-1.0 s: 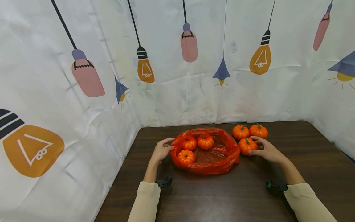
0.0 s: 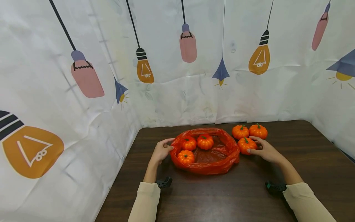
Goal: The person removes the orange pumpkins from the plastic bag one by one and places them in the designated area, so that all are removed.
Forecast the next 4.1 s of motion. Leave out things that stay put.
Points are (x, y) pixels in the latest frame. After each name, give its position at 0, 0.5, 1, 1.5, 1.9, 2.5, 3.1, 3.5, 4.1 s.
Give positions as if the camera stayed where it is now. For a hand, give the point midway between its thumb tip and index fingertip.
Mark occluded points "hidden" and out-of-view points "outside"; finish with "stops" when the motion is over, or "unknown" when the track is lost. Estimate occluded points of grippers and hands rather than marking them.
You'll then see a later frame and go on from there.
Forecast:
right hand: (245, 144) (244, 144) (246, 144) (245, 136) (230, 140) (202, 154) (188, 155) (184, 157) (183, 157)

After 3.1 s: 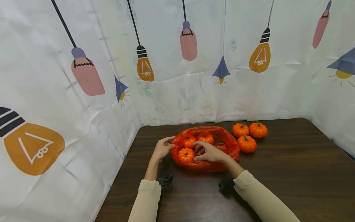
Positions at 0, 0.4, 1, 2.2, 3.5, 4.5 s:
small orange pumpkin: (186, 155) (186, 155) (187, 155) (195, 151) (211, 148) (222, 142)
right hand: (188, 153) (184, 155) (184, 155) (193, 151) (211, 148) (222, 142)

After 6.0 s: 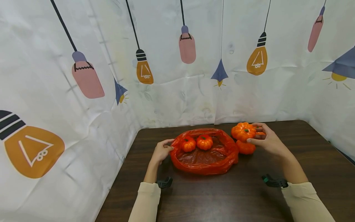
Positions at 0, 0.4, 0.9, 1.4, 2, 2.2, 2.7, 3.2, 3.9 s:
small orange pumpkin: (243, 133) (253, 132) (260, 134) (262, 137) (265, 141) (265, 142) stops
right hand: (247, 132) (254, 132) (261, 134) (265, 138) (267, 142) (267, 143) stops

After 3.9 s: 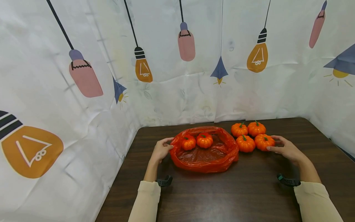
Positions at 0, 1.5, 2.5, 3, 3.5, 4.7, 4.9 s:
right hand: (267, 143) (250, 129) (210, 149) (204, 143) (199, 139) (201, 141) (202, 141)

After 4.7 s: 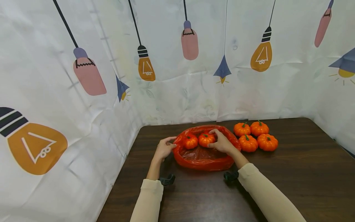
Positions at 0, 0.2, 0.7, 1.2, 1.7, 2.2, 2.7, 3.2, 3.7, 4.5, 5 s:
small orange pumpkin: (207, 140) (208, 140) (209, 140) (212, 141) (215, 142) (218, 143) (223, 145) (232, 150) (245, 153) (255, 159) (254, 159)
right hand: (204, 140) (204, 140) (206, 140) (209, 141) (212, 142) (216, 143) (221, 145) (231, 149) (245, 153) (255, 159) (254, 159)

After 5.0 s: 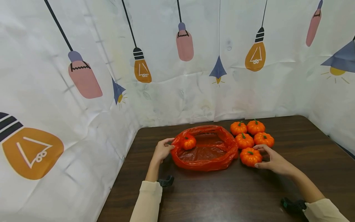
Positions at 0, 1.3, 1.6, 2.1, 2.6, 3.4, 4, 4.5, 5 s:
right hand: (250, 157) (250, 156) (250, 156) (251, 151) (227, 145) (192, 145) (186, 143) stops

